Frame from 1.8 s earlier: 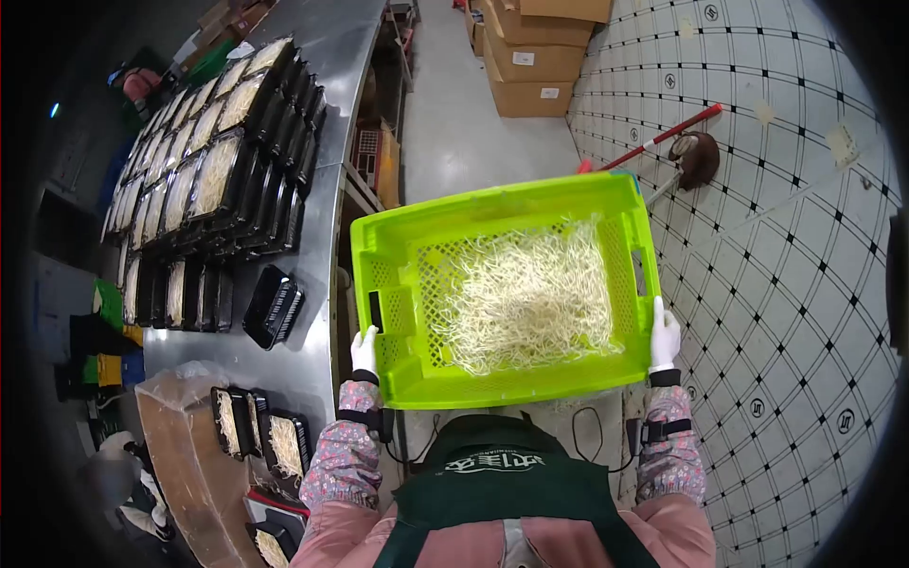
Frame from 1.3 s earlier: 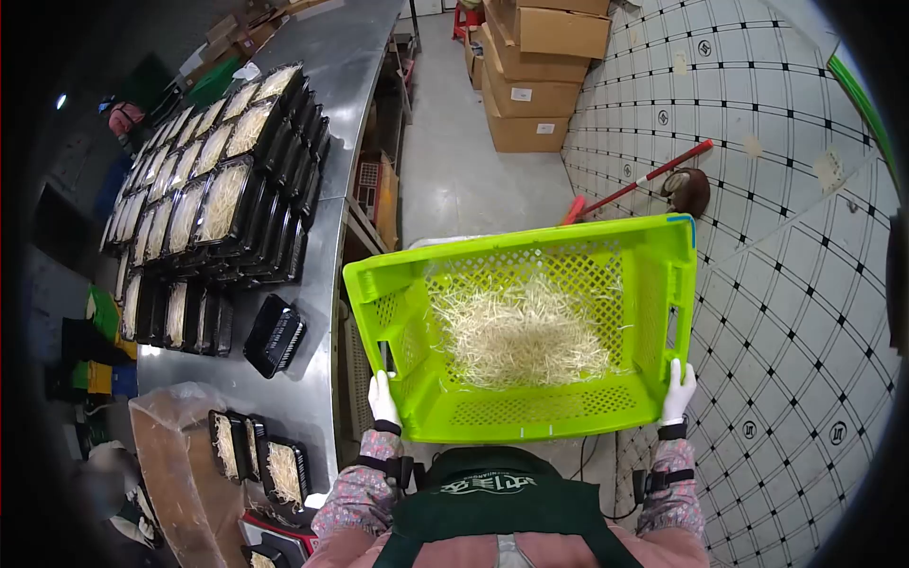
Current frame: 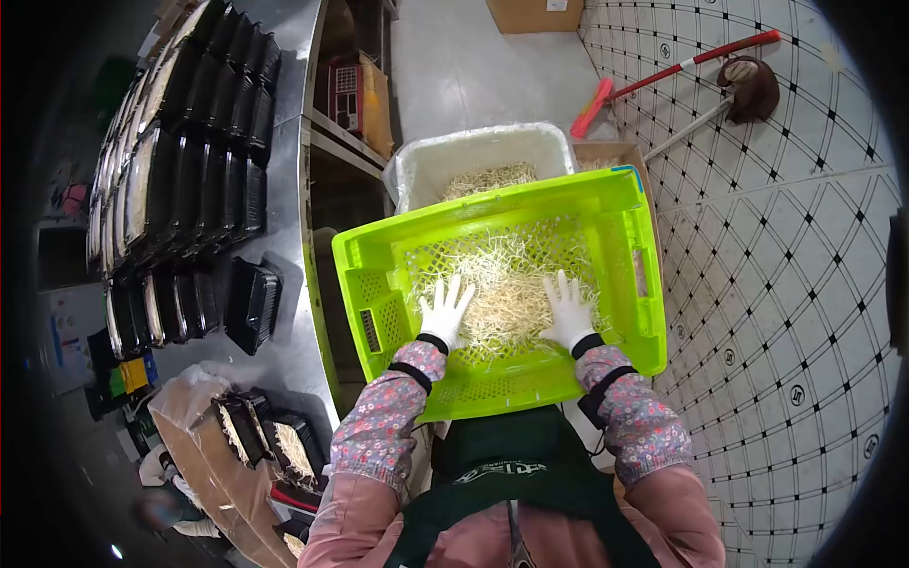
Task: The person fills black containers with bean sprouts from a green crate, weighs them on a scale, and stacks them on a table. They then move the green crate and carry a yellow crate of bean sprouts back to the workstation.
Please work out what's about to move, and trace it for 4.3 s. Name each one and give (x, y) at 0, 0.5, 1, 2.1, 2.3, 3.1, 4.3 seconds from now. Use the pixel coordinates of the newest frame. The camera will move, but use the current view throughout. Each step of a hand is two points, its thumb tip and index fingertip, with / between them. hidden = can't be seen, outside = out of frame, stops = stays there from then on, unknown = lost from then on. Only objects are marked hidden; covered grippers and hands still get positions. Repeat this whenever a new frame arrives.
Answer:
black plastic tray: (251, 304) (251, 304) (251, 304) (251, 304) (267, 300) (430, 326) (413, 351)
bunch of bean sprouts: (508, 302) (503, 304) (490, 302) (498, 278) (505, 277) (439, 316) (422, 345)
left hand: (463, 344)/(472, 286) (444, 337)/(441, 320) (452, 326)/(442, 315) (245, 342)/(241, 351) (256, 347)/(250, 337) (388, 366)/(374, 339) (381, 394)/(367, 368)
right hand: (547, 334)/(551, 280) (554, 308)/(556, 286) (520, 303)/(517, 281) (507, 297)/(503, 282) (508, 300)/(505, 274) (550, 276)/(549, 257) (526, 314)/(518, 300)

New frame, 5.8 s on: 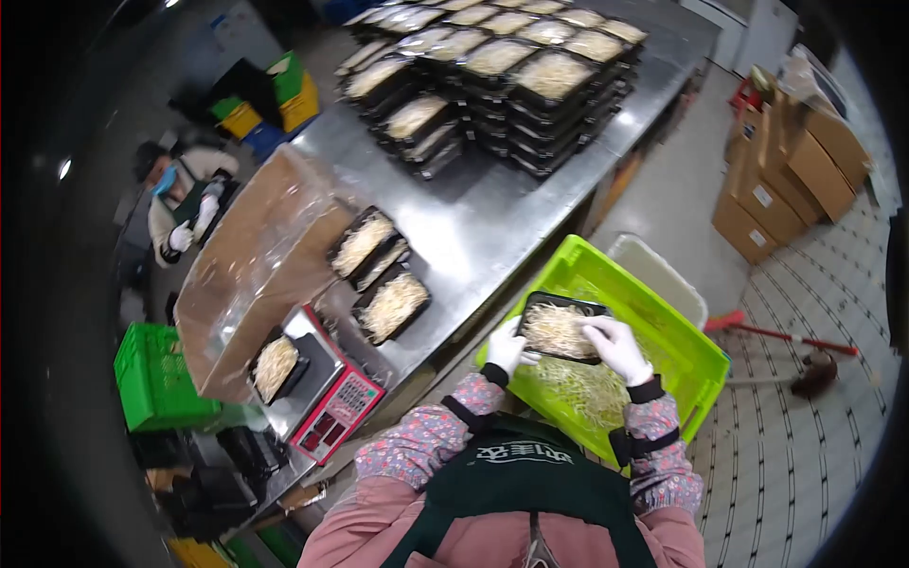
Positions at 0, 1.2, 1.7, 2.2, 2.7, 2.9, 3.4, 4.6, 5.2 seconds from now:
black plastic tray: (562, 328) (351, 234) stops
black plastic tray: hidden hidden hidden hidden (238, 454) (238, 454) (238, 454) (198, 372) (548, 340)
bunch of bean sprouts: (560, 329) (351, 232) stops
bunch of bean sprouts: hidden hidden hidden hidden hidden hidden hidden (635, 343) (543, 346)
left hand: (522, 340)/(527, 316) (329, 287)/(317, 279) (451, 346)/(455, 337) (415, 377)/(416, 369) (392, 366)/(383, 355) (381, 359)/(367, 350) (381, 340)/(367, 326) (229, 402)/(220, 399) (512, 363)/(527, 359)
right hand: (587, 331)/(581, 324) (640, 343)/(642, 334) (585, 374)/(606, 376) (607, 331)/(633, 332) (578, 381)/(568, 368) (608, 368)/(609, 357) (595, 353)/(596, 333) (625, 338)/(631, 322) (607, 353)/(615, 333)

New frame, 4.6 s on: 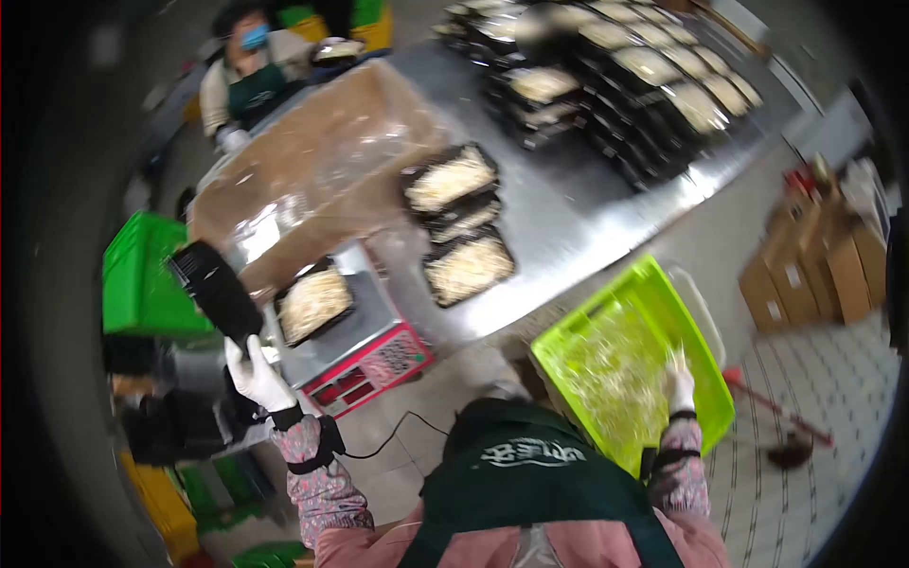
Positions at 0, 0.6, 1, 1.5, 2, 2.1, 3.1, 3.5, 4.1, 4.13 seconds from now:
black plastic tray: (217, 291) (619, 349) (563, 319) (560, 323) (594, 336) (605, 342) (634, 331) (444, 159) (436, 169) (436, 169)
bunch of bean sprouts: (673, 372) (605, 352) (550, 324) (551, 329) (587, 342) (599, 347) (630, 328) (444, 161) (436, 169) (436, 169)
left hand: (253, 339)/(240, 332) (584, 363)/(600, 363) (546, 350)/(560, 344) (548, 357)/(563, 348) (580, 361)/(597, 355) (590, 362)/(607, 357) (610, 346)/(627, 344) (446, 205)/(451, 187) (560, 360)/(535, 330) (555, 356)/(529, 329)
right hand: (670, 364)/(676, 351) (675, 377)/(685, 360) (630, 373)/(654, 381) (614, 335)/(633, 324) (625, 406)/(619, 397) (645, 412)/(645, 402) (703, 405)/(706, 397) (700, 398)/(702, 388) (662, 471)/(672, 472) (662, 471)/(670, 471)

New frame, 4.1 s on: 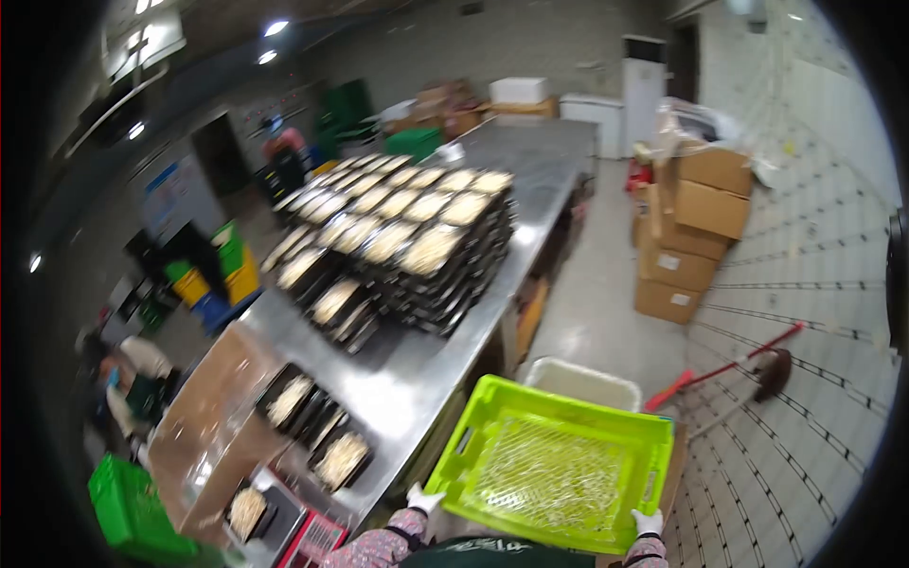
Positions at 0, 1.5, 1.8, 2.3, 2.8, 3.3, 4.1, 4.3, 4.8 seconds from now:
lime green perforated crate: (551, 466) (641, 524) (626, 536) (638, 551) stops
left hand: (446, 492)/(419, 482) (499, 482)/(499, 477) (507, 477)/(510, 472) (485, 466)/(488, 464) (585, 495)/(593, 490) unknown
right hand: (633, 513)/(644, 506) (650, 552)/(647, 560) outside outside outside outside unknown

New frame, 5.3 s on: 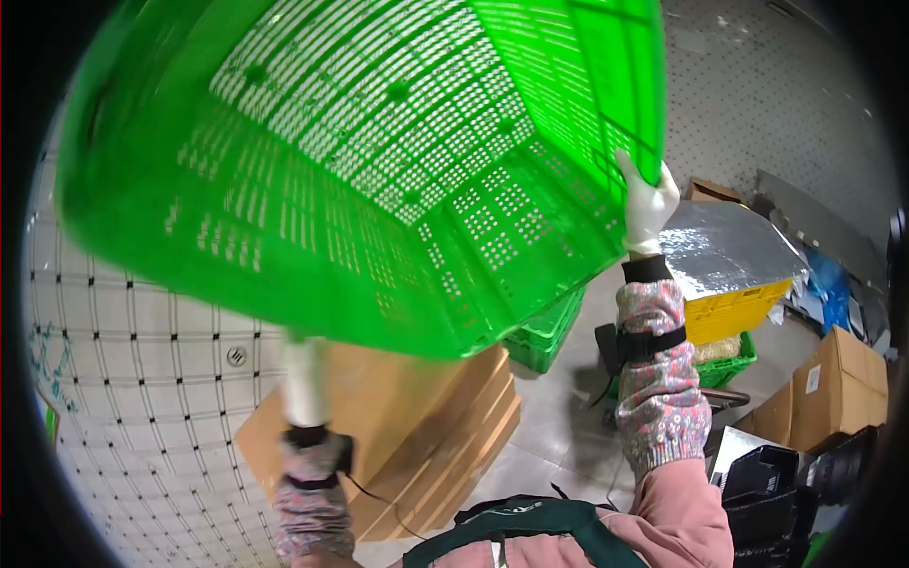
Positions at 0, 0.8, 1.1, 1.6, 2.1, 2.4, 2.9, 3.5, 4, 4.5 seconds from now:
deep green plastic crate: (369, 163) (562, 172) (556, 217) (542, 274) (539, 289) stops
left hand: (307, 346)/(295, 309) (458, 209)/(457, 198) (480, 226)/(477, 218) (478, 238)/(478, 239) (475, 236)/(475, 236) (483, 235)/(486, 234) (515, 244)/(522, 244) (602, 397)/(610, 396) (508, 515)/(513, 515) (483, 493)/(484, 493)
right hand: (624, 154)/(632, 153) (590, 212)/(597, 213) (582, 247)/(585, 248) (568, 284)/(572, 286) (566, 301)/(580, 307) (569, 344)/(574, 349) (592, 395)/(592, 401) (591, 537)/(588, 549) outside outside

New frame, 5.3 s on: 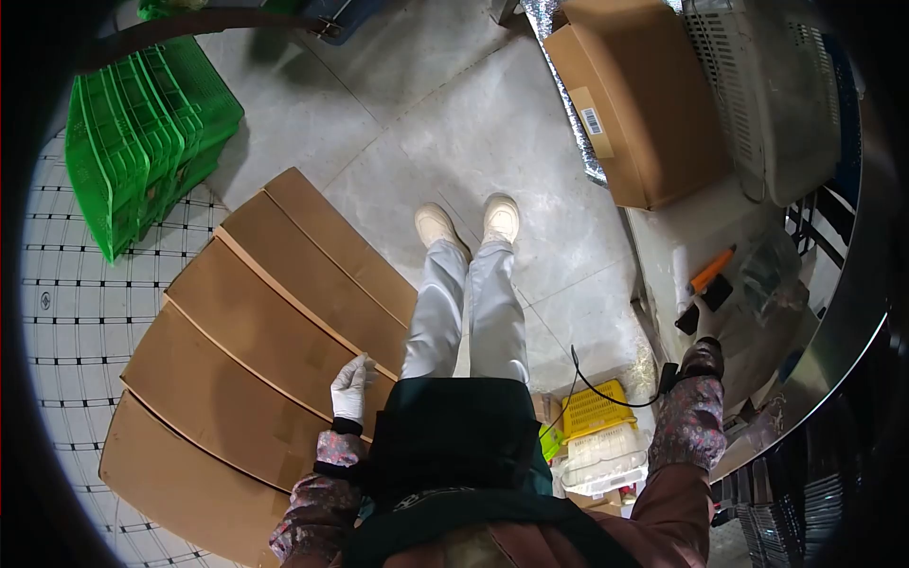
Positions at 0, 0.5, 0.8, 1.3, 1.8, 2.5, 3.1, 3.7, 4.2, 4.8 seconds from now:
right hand: (696, 298)/(718, 300) (685, 320)/(682, 329) (631, 345)/(663, 356) (664, 319)/(670, 314) (592, 322)/(589, 312) (640, 354)/(629, 314) unknown

